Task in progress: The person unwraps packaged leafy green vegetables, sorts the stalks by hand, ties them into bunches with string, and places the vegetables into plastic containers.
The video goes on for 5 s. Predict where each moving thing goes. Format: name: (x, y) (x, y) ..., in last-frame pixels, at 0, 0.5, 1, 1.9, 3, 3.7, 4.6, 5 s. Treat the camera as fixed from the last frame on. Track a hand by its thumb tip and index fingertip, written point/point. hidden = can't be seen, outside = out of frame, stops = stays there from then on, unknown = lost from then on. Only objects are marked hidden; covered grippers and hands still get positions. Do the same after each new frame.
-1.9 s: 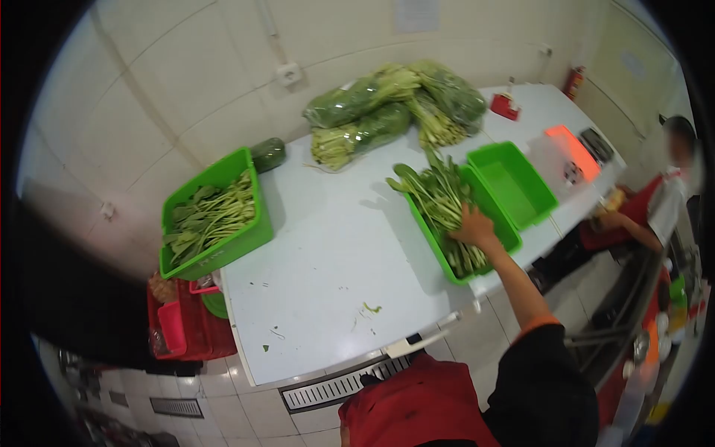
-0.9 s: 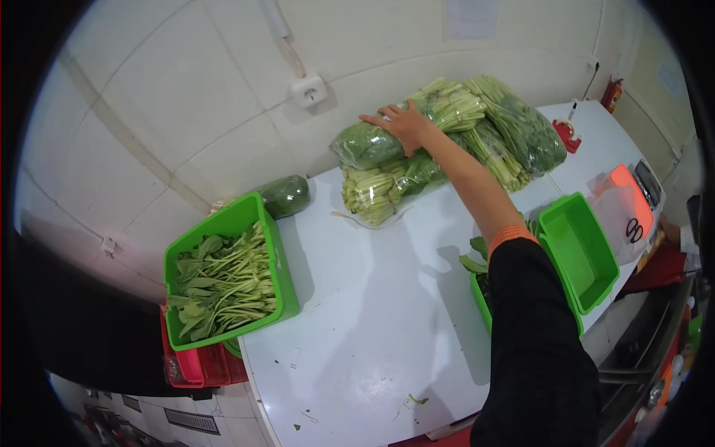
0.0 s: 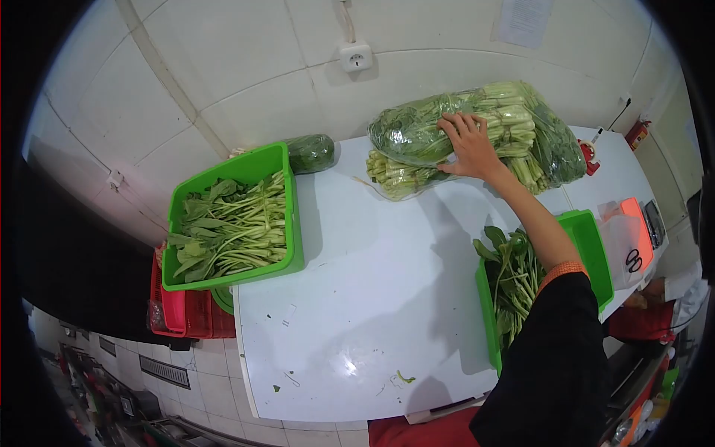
large bundle of leafy greens in clear plastic wrap: (449, 130) (450, 154) (450, 185) (325, 345) (336, 385) (323, 405) (344, 400) (335, 393)

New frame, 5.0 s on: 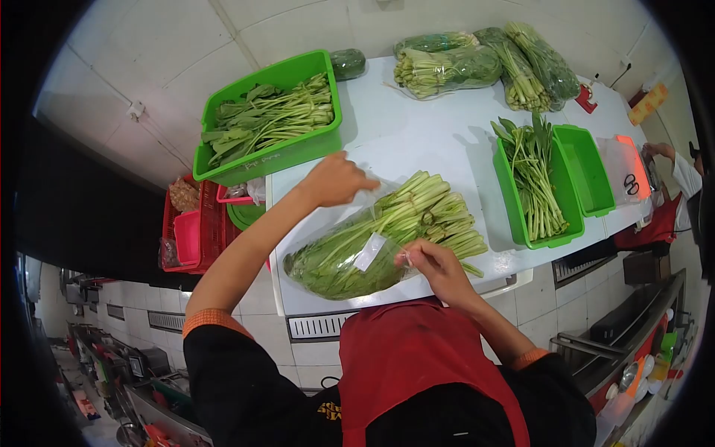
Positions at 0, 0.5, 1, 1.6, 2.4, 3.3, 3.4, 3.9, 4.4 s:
large bundle of leafy greens in clear plastic wrap: (382, 239) (392, 245) (397, 247) (386, 248) (392, 256) (408, 202) (425, 178) (434, 146) (432, 149)
left hand: (353, 190)/(364, 189) (331, 191)/(333, 197) (304, 210)/(305, 198) (327, 280)/(327, 273) (271, 268)/(272, 262) (364, 208)/(321, 193) (372, 145)/(347, 134) (471, 177)/(464, 162) (437, 209)/(437, 188)
right hand: (410, 251)/(407, 258) (397, 294)/(396, 284) (438, 322)/(429, 316) (369, 316)/(371, 305) (427, 311)/(413, 312) (408, 157)/(415, 169) (436, 128)/(439, 147) (460, 138)/(470, 137) (444, 163)/(461, 155)

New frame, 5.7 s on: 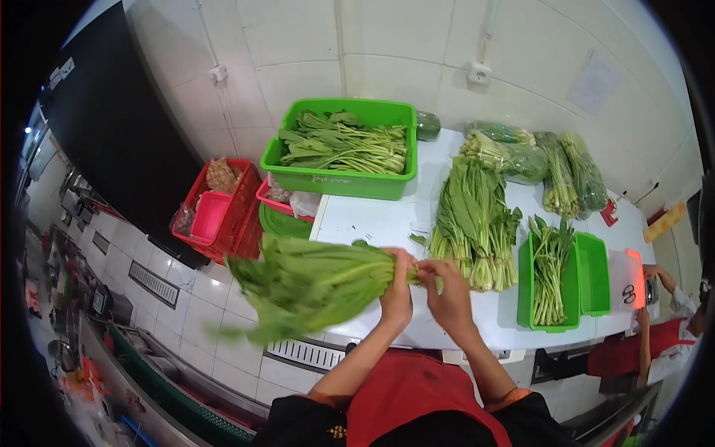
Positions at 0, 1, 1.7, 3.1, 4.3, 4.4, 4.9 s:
bunch of leafy greens: (324, 282) (371, 229) (285, 233) (394, 268) stops
thin tan tie string: (413, 272) (394, 298) (371, 273) hidden hidden hidden hidden
left hand: (396, 250)/(398, 252) (400, 241)/(396, 253) (301, 208)/(305, 217) (356, 262)/(355, 272) (390, 282)/(386, 285) (389, 282)/(387, 286) (369, 277)/(369, 270)
right hand: (422, 272)/(423, 261) (432, 304)/(426, 294) (405, 287)/(403, 276) (416, 306)/(415, 303) (415, 316)/(410, 311) stops

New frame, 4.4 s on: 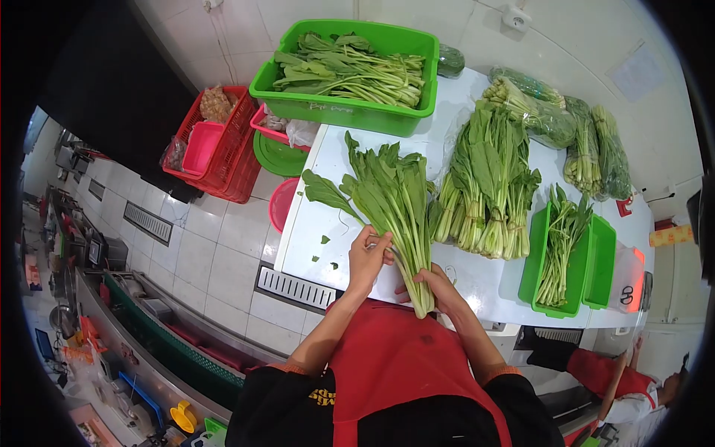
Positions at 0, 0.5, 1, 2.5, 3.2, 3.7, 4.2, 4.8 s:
bunch of leafy greens: (395, 219) (393, 219) (390, 221) (400, 222) (394, 216) (364, 212) (373, 219) (383, 218)
left hand: (389, 233)/(386, 236) (367, 227)/(368, 218) (352, 212)/(350, 222) (494, 220)/(495, 231) (388, 248)/(380, 244) (367, 239)/(392, 230) (374, 244)/(387, 240) (377, 226)/(367, 225)
right hand: (414, 275)/(408, 266) (412, 272)/(409, 271) (405, 286)/(412, 269) (413, 293)/(419, 268) (414, 284)/(421, 266) (410, 290)/(423, 246) (413, 292)/(426, 265) (416, 286)/(434, 262)

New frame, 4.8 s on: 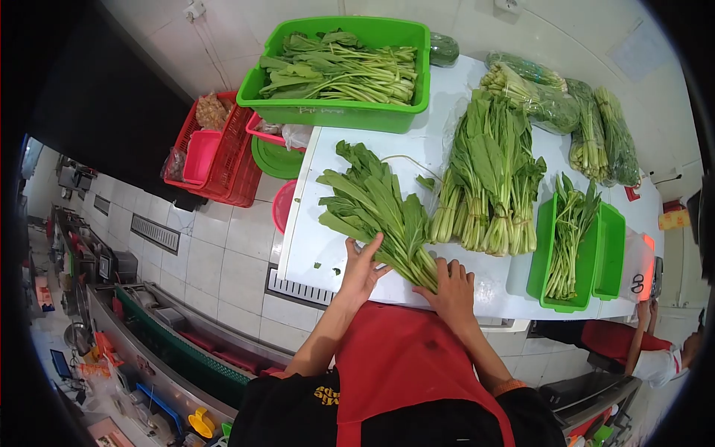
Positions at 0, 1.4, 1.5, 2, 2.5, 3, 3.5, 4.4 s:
bunch of leafy greens: (382, 220) (388, 236) (390, 240) (394, 259) (399, 258) (396, 259) (389, 241) (429, 240)
left hand: (376, 231)/(366, 228) (340, 258)/(358, 243) (336, 259)/(361, 239) (303, 231)/(344, 211) (352, 256)/(356, 230) (343, 237)/(342, 251) (583, 253)/(582, 245) (387, 266)/(367, 216)
right hand: (421, 287)/(438, 262) (439, 283)/(449, 270) (442, 281)/(450, 271) (463, 276)/(464, 268) (468, 279)/(467, 267) (466, 282)/(464, 267) (471, 282)/(472, 267) (464, 286)/(474, 272)

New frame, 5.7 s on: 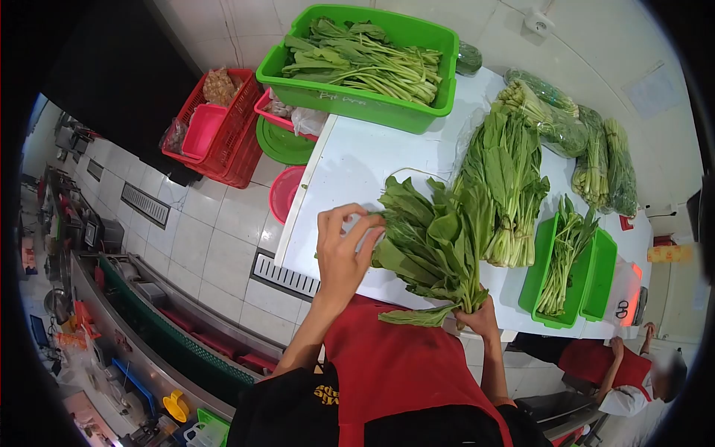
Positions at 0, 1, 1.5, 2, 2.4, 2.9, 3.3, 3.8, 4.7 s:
bunch of leafy greens: (433, 246) (333, 39) (360, 56) stops
bunch of leafy greens: hidden (504, 192) (516, 198) (468, 162) (420, 187) (411, 186) (388, 198) (384, 179) (299, 168)
thin brown tie string: hidden hidden hidden (477, 247) (442, 250) (423, 263) (398, 248) (397, 250) (367, 218)
left hand: (373, 227)/(374, 213) (342, 194)/(342, 185) (482, 250)/(494, 242) (489, 189)/(490, 191) (457, 202)/(447, 196) (441, 219)/(434, 207) (408, 195)/(401, 189) (401, 193)/(396, 188) (321, 151)/(319, 147)
right hand: (453, 307)/(459, 287) (454, 47)/(458, 10) (519, 225)/(520, 230) (490, 247)/(488, 235) (458, 242)/(458, 237) (442, 256)/(435, 260) (426, 250)/(423, 260) (419, 252)/(415, 241) (394, 217)/(394, 192)

